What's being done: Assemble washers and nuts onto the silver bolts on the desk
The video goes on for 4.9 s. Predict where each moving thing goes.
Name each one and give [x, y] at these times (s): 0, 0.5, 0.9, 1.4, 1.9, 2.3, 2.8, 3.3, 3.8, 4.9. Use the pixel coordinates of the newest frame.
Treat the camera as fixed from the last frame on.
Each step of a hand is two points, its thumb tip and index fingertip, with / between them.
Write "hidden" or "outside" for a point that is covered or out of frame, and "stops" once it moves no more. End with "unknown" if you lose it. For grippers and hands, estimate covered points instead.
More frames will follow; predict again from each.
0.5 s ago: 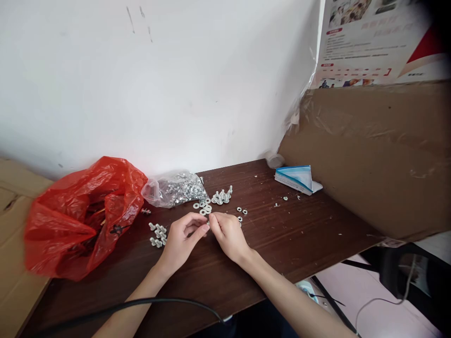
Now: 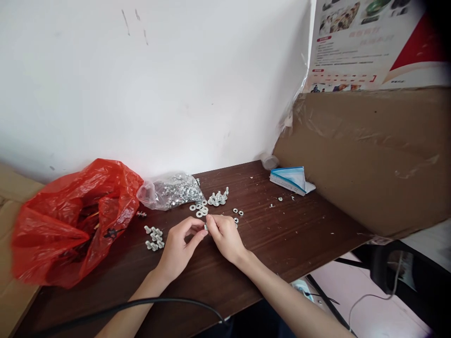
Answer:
left hand: [206, 230]/[207, 228] [205, 228]/[206, 225] [206, 229]/[206, 226] [206, 231]/[209, 228] [205, 231]/[209, 229] [204, 231]/[208, 229] [206, 232]/[207, 229] [201, 234]/[211, 235] [203, 229]/[206, 219] [197, 221]/[201, 216]
right hand: [207, 216]/[213, 234] [207, 216]/[213, 234] [208, 215]/[213, 234] [207, 216]/[213, 234] [208, 215]/[212, 233] [207, 215]/[213, 234] [206, 216]/[213, 235] [205, 215]/[214, 237] [209, 213]/[209, 236] [201, 219]/[203, 233]

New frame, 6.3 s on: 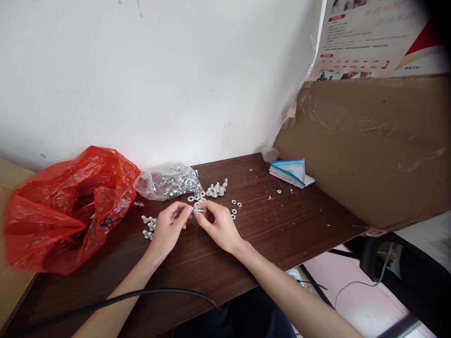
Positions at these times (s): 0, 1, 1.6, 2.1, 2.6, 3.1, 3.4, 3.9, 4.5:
silver bolt with washers: [197, 209] [197, 212] [196, 211] [197, 210] [198, 207] [228, 185] stops
right hand: [198, 213]/[196, 212] [197, 215]/[196, 215] [197, 214]/[195, 214] [197, 213]/[194, 214] [200, 208]/[203, 214] [233, 184]/[230, 185] [232, 183]/[230, 183] [232, 185]/[228, 179] [230, 188]/[224, 175]

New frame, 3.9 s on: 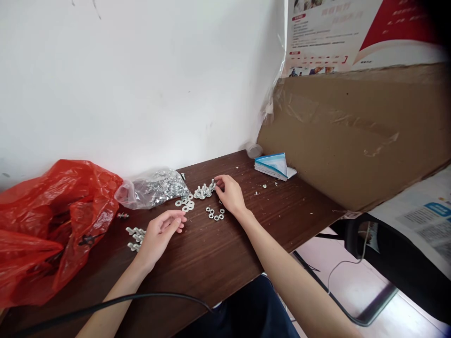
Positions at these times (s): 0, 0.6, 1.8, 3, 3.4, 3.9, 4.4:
left hand: [184, 217]/[186, 215] [184, 217]/[186, 214] [183, 218]/[186, 215] [150, 223]/[148, 220] [142, 225]/[150, 218] [148, 229]/[154, 225] [143, 231]/[149, 227]
right hand: [218, 187]/[214, 181] [217, 190]/[210, 178] [220, 187]/[214, 181] [224, 204]/[218, 205] stops

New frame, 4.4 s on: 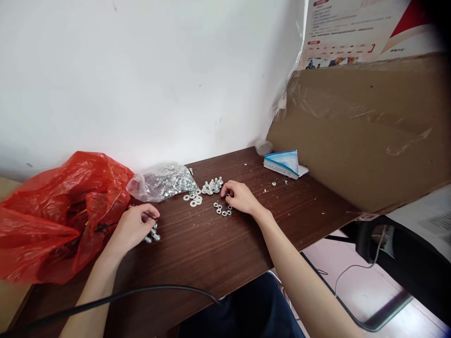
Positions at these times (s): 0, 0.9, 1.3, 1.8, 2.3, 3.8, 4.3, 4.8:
silver bolt: [149, 218] [197, 224] [195, 219] [195, 219] [194, 216] stops
small silver washer: hidden [223, 192] [214, 197] [196, 218] [195, 215] hidden hidden hidden
left hand: [153, 221]/[158, 218] [196, 224]/[201, 219] [193, 220]/[198, 204] [193, 218]/[193, 198] [190, 215]/[192, 203] [194, 221]/[192, 208] [193, 221]/[190, 204] [193, 220]/[193, 209]
right hand: [231, 197]/[223, 198] [228, 196]/[222, 193] [218, 198]/[215, 199] [200, 217]/[196, 219] [201, 217]/[194, 216] [195, 219]/[196, 220] stops

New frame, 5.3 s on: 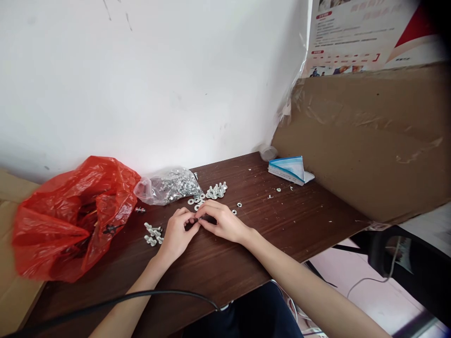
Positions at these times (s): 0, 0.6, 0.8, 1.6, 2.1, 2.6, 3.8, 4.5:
right hand: [201, 221]/[196, 221] [199, 223]/[199, 221] [198, 223]/[201, 221] [197, 222]/[200, 219] [203, 209]/[206, 218] [203, 209]/[207, 218] [202, 209]/[206, 219] [203, 208]/[209, 222]

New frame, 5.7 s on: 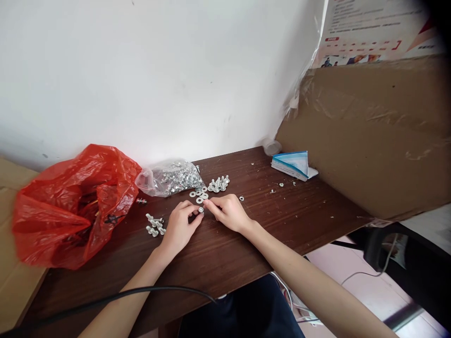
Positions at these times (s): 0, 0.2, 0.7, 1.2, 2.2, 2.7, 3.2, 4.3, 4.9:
right hand: [204, 202]/[210, 216] [203, 202]/[210, 216] [203, 202]/[210, 215] [200, 213]/[202, 210] [202, 206]/[205, 209] [203, 206]/[207, 212] [205, 205]/[211, 214] [202, 206]/[208, 219] [202, 206]/[210, 217]

